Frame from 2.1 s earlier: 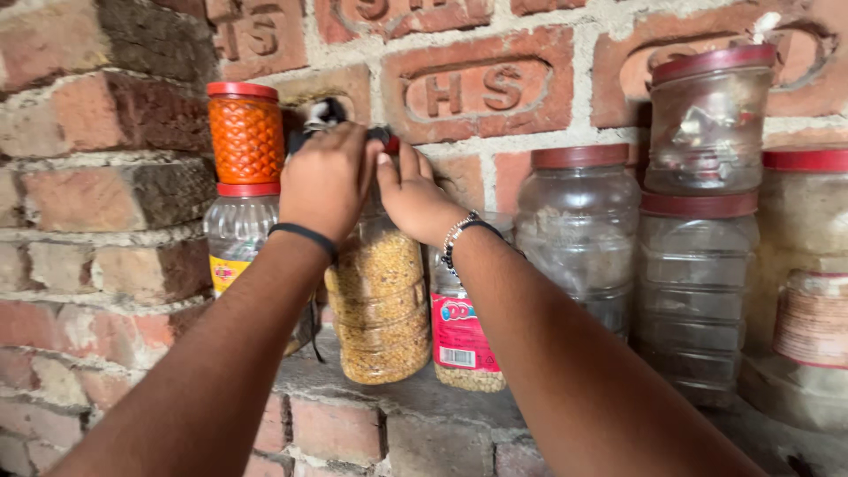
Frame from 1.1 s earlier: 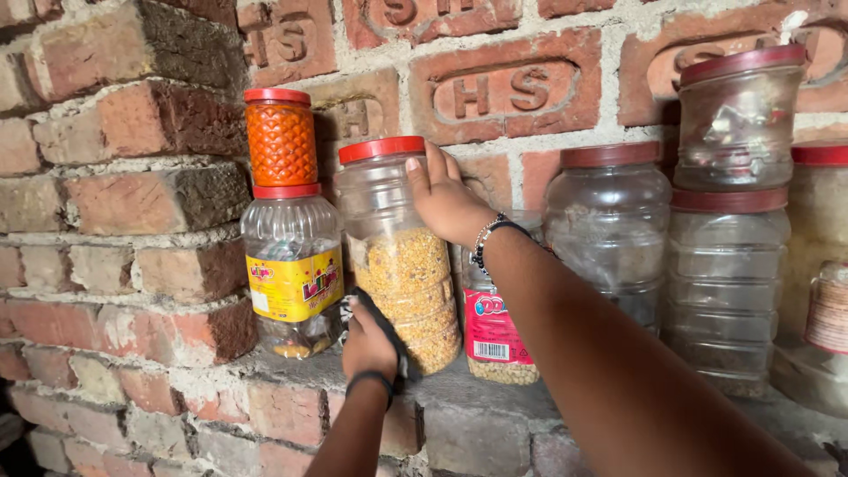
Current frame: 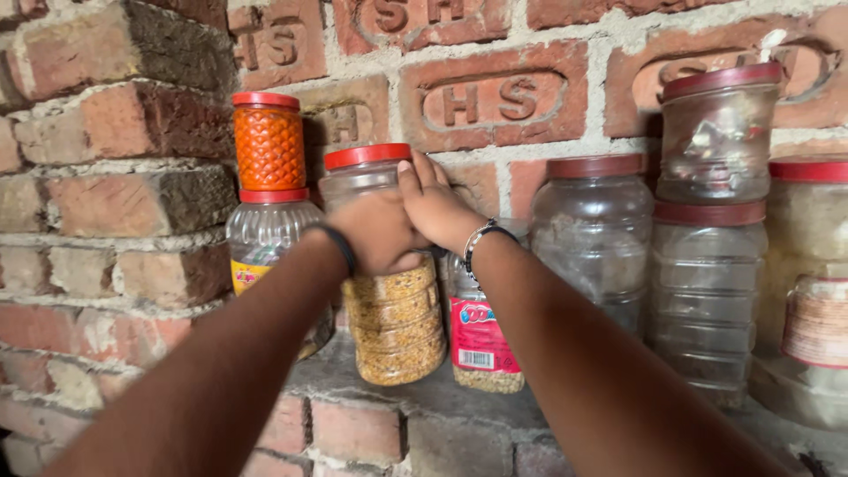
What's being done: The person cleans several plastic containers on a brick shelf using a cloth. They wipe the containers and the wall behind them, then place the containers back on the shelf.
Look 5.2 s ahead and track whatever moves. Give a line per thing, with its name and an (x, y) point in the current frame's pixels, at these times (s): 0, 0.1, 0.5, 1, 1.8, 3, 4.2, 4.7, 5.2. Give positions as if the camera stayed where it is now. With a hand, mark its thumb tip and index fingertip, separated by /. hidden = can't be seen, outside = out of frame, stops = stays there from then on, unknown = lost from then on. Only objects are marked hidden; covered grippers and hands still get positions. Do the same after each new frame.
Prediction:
black patterned cloth: hidden hidden (438, 286) (338, 256) (355, 343) (420, 312) (405, 303) (337, 118) (387, 114)
tall clear jar of yellow lentils with red lid: (387, 276) (387, 274) (382, 259) (386, 259) (384, 262) (380, 253) (379, 249) (388, 260) (391, 267)
left hand: (415, 266)/(410, 247) (425, 260)/(426, 234) (424, 349)/(430, 329) (363, 262)/(328, 238) (328, 282)/(336, 316) (418, 371)/(431, 343) (413, 358)/(419, 347) (350, 134)/(346, 134) (381, 114)/(376, 120)
right hand: (407, 167)/(419, 151) (407, 166)/(419, 150) (401, 164)/(417, 149) (405, 165)/(420, 151) (403, 168)/(420, 152) (404, 170)/(414, 154) (401, 169)/(416, 152) (395, 159)/(420, 149) (388, 177)/(420, 150)

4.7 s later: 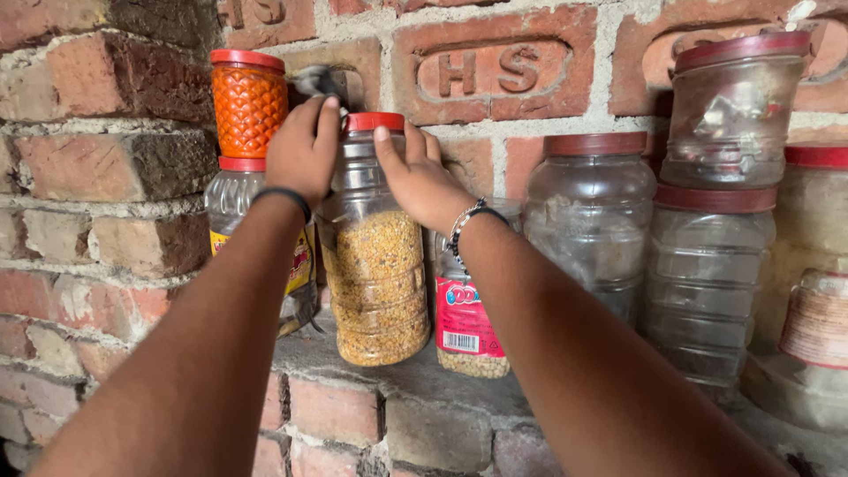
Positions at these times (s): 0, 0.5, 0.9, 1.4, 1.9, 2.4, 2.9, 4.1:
black patterned cloth: (318, 87) (373, 82) outside (249, 137) (228, 154) (337, 436) outside outside
small orange textured jar with red lid: (248, 105) (248, 105) (248, 105) (277, 120) (232, 43) (448, 317) outside hidden
tall clear jar of yellow lentils with red lid: (375, 245) (379, 253) (369, 246) (370, 249) (375, 243) (403, 443) hidden hidden
left hand: (332, 105)/(329, 106) (366, 82)/(361, 90) outside (293, 87)/(231, 29) (253, 65)/outside (452, 306)/(428, 254) outside outside
right hand: (382, 134)/(412, 123) (375, 154)/(411, 125) (374, 148)/(410, 125) (371, 151)/(408, 126) (378, 142)/(417, 116) (459, 401)/(435, 221) outside outside

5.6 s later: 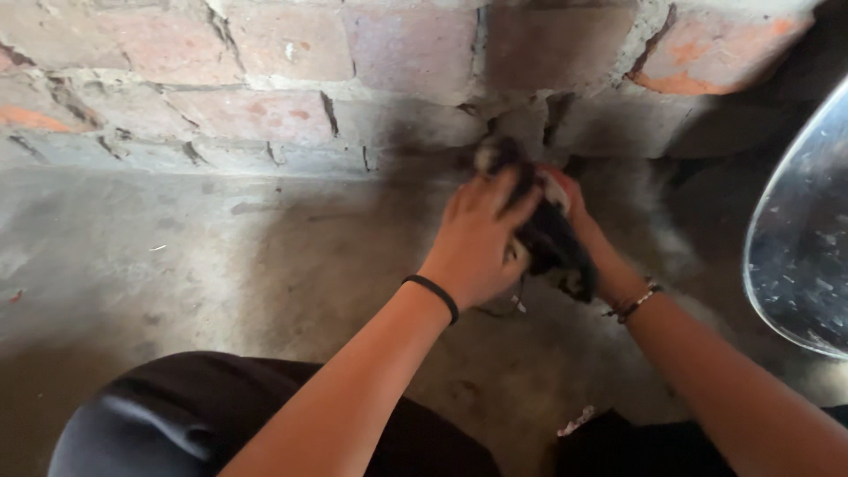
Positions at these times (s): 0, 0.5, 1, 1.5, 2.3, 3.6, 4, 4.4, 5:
black patterned cloth: (543, 228) (521, 200) (550, 182) (564, 185) (538, 147) (425, 137) (390, 161) (440, 127) (458, 166)
small orange textured jar with red lid: (554, 199) (536, 184) (518, 171) (501, 159) hidden (519, 174) (489, 173) (525, 191) (529, 172)
left hand: (516, 245)/(539, 187) (488, 229)/(480, 184) (516, 190)/(529, 147) (534, 208)/(561, 169) (513, 182)/(493, 144) (463, 139)/(506, 147) (435, 142)/(474, 140) (470, 120)/(514, 151) (466, 147)/(501, 169)
right hand: (542, 217)/(545, 178) (514, 228)/(509, 203) (510, 211)/(509, 164) (505, 202)/(503, 154) (509, 206)/(506, 181) (542, 140)/(524, 118) (526, 127)/(506, 133) (575, 110)/(512, 141) (595, 93)/(524, 124)

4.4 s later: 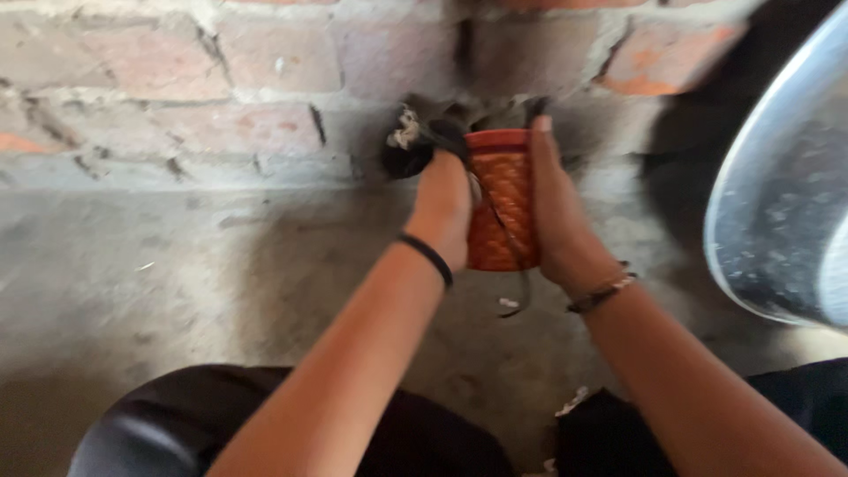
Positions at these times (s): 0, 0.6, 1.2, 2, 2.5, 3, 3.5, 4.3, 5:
black patterned cloth: (417, 143) (435, 180) (442, 194) (432, 166) (410, 139) (410, 120) (426, 114) (404, 162) (433, 130)
small orange textured jar with red lid: (501, 201) (504, 184) (508, 189) (501, 178) (488, 174) (492, 181) (482, 142) (464, 162) (504, 132)
left hand: (445, 137)/(488, 164) (442, 161)/(476, 181) (485, 192)/(510, 224) (458, 164)/(495, 162) (439, 150)/(472, 150) (446, 138)/(465, 146) (427, 146)/(419, 142) (407, 138)/(452, 130) (419, 129)/(447, 137)
right hand: (543, 126)/(486, 155) (560, 111)/(496, 139) (542, 108)/(489, 143) (553, 94)/(503, 126) (558, 100)/(489, 125) (555, 111)/(479, 130) (543, 68)/(497, 96) (513, 81)/(492, 119) (616, 80)/(511, 76)

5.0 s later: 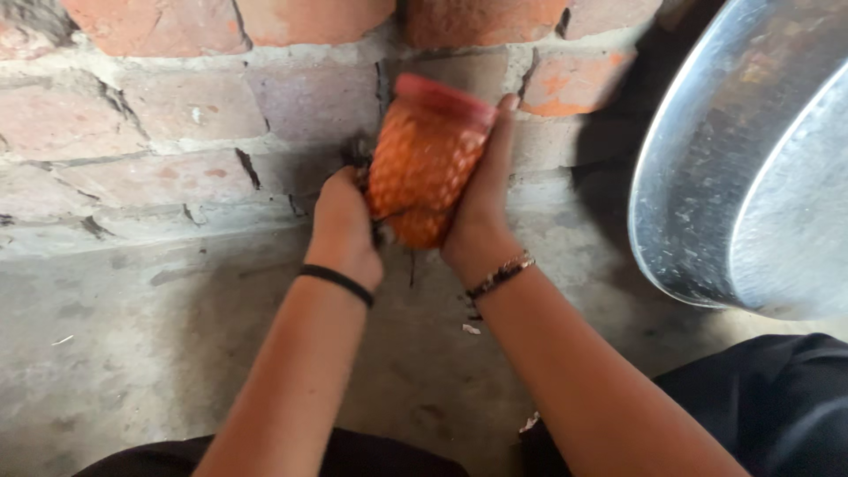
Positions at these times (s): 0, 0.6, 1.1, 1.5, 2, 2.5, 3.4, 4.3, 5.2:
black patterned cloth: (360, 166) (320, 151) (371, 160) (379, 164) hidden hidden hidden hidden hidden
small orange textured jar with red lid: (427, 162) (394, 201) (428, 219) (426, 218) hidden hidden hidden hidden hidden
left hand: (346, 166)/(376, 170) (334, 141)/(326, 123) (383, 149)/(376, 129) (408, 122)/(369, 165) unknown
right hand: (515, 106)/(425, 109) (449, 107)/(379, 144) (424, 116)/(426, 181) (443, 122)/(427, 199) unknown

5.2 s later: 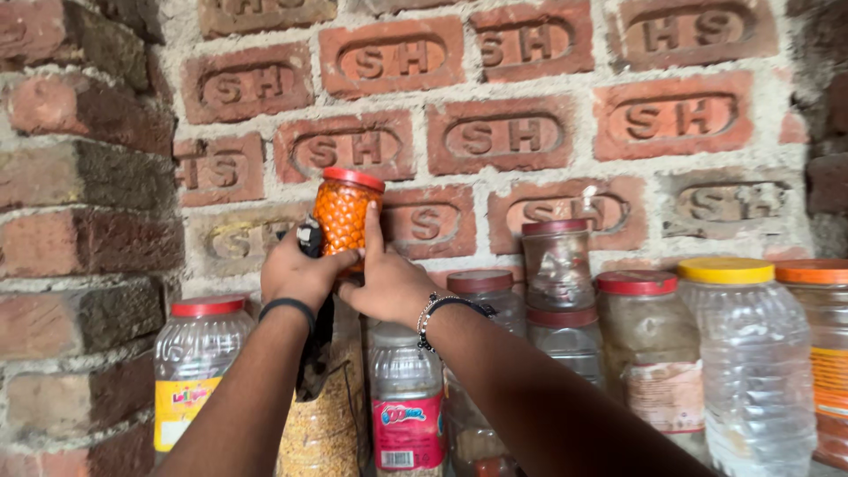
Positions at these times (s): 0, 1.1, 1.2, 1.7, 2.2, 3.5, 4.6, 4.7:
black patterned cloth: (315, 318) (294, 321) (271, 317) (221, 342) (204, 344) (126, 450) outside outside
small orange textured jar with red lid: (346, 217) (319, 222) (319, 222) (319, 222) (319, 222) (319, 222) hidden hidden
clear jar with yellow label and red lid: (201, 382) (201, 382) (201, 382) (213, 400) (216, 395) (228, 461) outside outside
left hand: (358, 255)/(317, 228) (264, 241)/(252, 236) (240, 235)/(227, 226) (251, 355)/(226, 314) (247, 358)/(190, 284) (240, 331)/(192, 313) outside outside
right hand: (346, 288)/(383, 199) (393, 281)/(414, 242) (397, 293)/(416, 254) (426, 304)/(442, 274) (443, 305)/(454, 284) (377, 370)/(369, 283) outside outside

